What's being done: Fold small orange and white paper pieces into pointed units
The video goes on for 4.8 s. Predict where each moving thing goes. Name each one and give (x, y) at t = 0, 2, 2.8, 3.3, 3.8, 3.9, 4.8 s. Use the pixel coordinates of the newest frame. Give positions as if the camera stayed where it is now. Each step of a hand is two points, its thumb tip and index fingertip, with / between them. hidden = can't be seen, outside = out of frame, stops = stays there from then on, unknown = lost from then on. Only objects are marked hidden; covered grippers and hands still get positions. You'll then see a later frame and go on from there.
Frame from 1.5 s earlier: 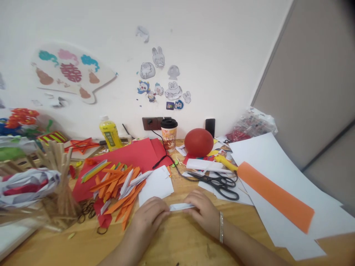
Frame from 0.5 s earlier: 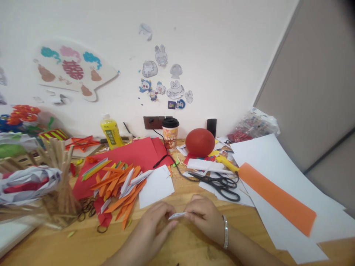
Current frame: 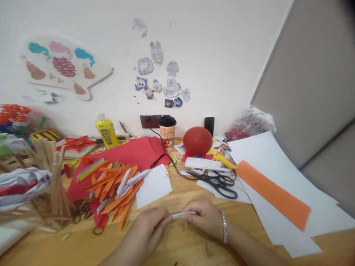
white folded paper strip: (181, 214) (122, 178) hidden hidden hidden hidden hidden
small white paper piece: hidden (153, 192) (158, 194) (167, 205) (176, 218) stops
left hand: (170, 217)/(167, 232) (126, 185)/(125, 197) (146, 205)/(149, 211) (158, 212)/(163, 218) (186, 249)/(189, 233) (187, 250)/(189, 232) (189, 263)/(184, 228)
right hand: (179, 216)/(181, 226) (187, 202)/(184, 209) (188, 201)/(185, 207) (181, 215)/(178, 206) (183, 220)/(182, 221) (183, 217)/(180, 218) (186, 214)/(183, 205)

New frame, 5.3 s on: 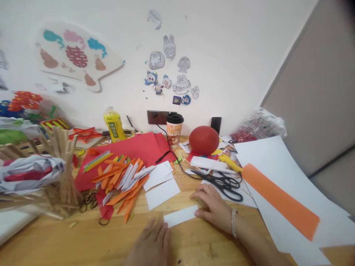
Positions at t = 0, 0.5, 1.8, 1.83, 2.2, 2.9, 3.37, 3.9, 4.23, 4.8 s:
small white paper piece: (182, 216) (184, 215) (183, 211) (183, 211) (182, 208) stops
left hand: (164, 247)/(170, 232) (175, 217)/(182, 212) (183, 224)/(183, 230) (183, 223)/(182, 229) (182, 219)/(181, 225) (185, 223)/(180, 218) (185, 225)/(182, 216) (190, 254)/(191, 230) (192, 254)/(190, 231) (166, 217)/(172, 212)
right hand: (196, 213)/(191, 200) (186, 215)/(182, 209) (189, 228)/(193, 224) (189, 227)/(193, 223) (187, 220)/(190, 218) (183, 219)/(189, 215) (181, 222)/(187, 214) (181, 219)/(188, 212) (186, 211)/(190, 204) (187, 213)/(187, 214)

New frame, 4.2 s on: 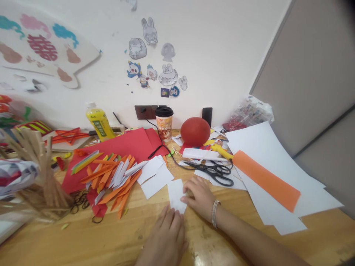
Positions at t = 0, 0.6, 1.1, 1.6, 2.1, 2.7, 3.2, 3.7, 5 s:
left hand: (187, 238)/(185, 218) (160, 208)/(166, 203) (178, 229)/(175, 218) (166, 222)/(177, 215) (173, 213)/(177, 215) (176, 203)/(175, 207) (177, 204)/(175, 205) (177, 203)/(175, 205) (170, 204)/(171, 206)
right hand: (180, 200)/(184, 194) (181, 203)/(180, 203) (193, 197)/(179, 200) (185, 201)/(177, 205) (181, 211)/(182, 212) (183, 204)/(186, 205) (184, 205)/(186, 205) (180, 209)/(181, 203) (188, 201)/(188, 197)

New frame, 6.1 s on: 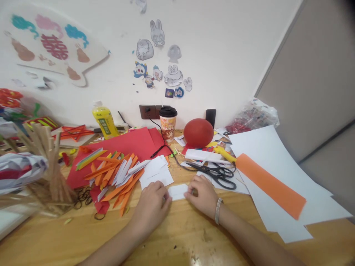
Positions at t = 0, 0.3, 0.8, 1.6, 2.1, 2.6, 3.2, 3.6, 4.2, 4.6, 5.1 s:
left hand: (168, 196)/(168, 200) (171, 201)/(176, 199) (163, 204)/(168, 202) (167, 200)/(168, 187) (168, 199)/(172, 197) (168, 196)/(168, 203) (165, 194)/(164, 198) (169, 197)/(174, 196) (168, 192)/(168, 198) (180, 206)/(182, 195) (160, 224)/(167, 201)
right hand: (186, 194)/(190, 196) (187, 193)/(192, 195) (191, 193)/(189, 192) (188, 197)/(184, 200) (184, 198)/(183, 196) (185, 196)/(188, 196) (187, 193)/(189, 193) (187, 193)/(184, 195) (187, 191)/(188, 194) (187, 190)/(189, 190) (190, 190)/(190, 189)

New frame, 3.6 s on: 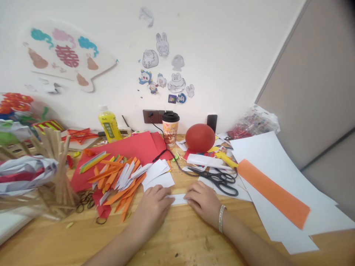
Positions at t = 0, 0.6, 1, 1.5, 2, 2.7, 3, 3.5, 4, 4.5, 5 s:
small white paper piece: (178, 199) (179, 199) (183, 197) (180, 199) (177, 200) (174, 204) (123, 172) hidden hidden hidden hidden
small white paper piece: (156, 171) (156, 171) (156, 171) (156, 171) (156, 171) (156, 171) (156, 171) (153, 173) (153, 173) (180, 205) (176, 210)
left hand: (171, 202)/(175, 202) (170, 197)/(170, 203) (182, 212)/(184, 200) (161, 230)/(168, 207) (155, 225)/(167, 210) (155, 203)/(158, 211) (127, 174)/(123, 178) (143, 184)/(149, 179) (143, 183)/(147, 188) (173, 211)/(171, 216) (185, 240)/(186, 229)
right hand: (188, 199)/(186, 200) (189, 196)/(190, 200) (189, 195)/(191, 195) (192, 196)/(192, 195) (191, 195)/(192, 193) (186, 199)/(185, 203) (190, 196)/(185, 195) (189, 198)/(184, 202) (190, 197)/(186, 202) (183, 210)/(183, 204) (184, 208)/(185, 212)

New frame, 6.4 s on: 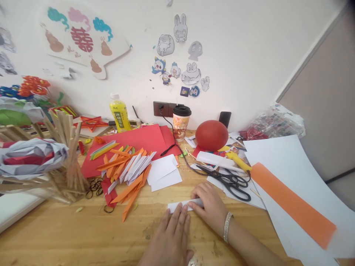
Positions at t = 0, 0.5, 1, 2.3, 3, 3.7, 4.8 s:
small white paper piece: (185, 205) (184, 205) (185, 205) (186, 209) (181, 214) (184, 208) (183, 200)
left hand: (193, 247)/(192, 218) (193, 247)/(191, 217) (191, 245)/(190, 217) (174, 207)/(179, 207) (175, 223)/(179, 228) (176, 219)/(182, 222) (178, 209)/(181, 210)
right hand: (190, 201)/(194, 202) (190, 201)/(193, 201) (192, 201)/(195, 198) (188, 208)/(193, 204) (193, 221)/(190, 227) (204, 194)/(206, 211) (206, 189)/(204, 193)

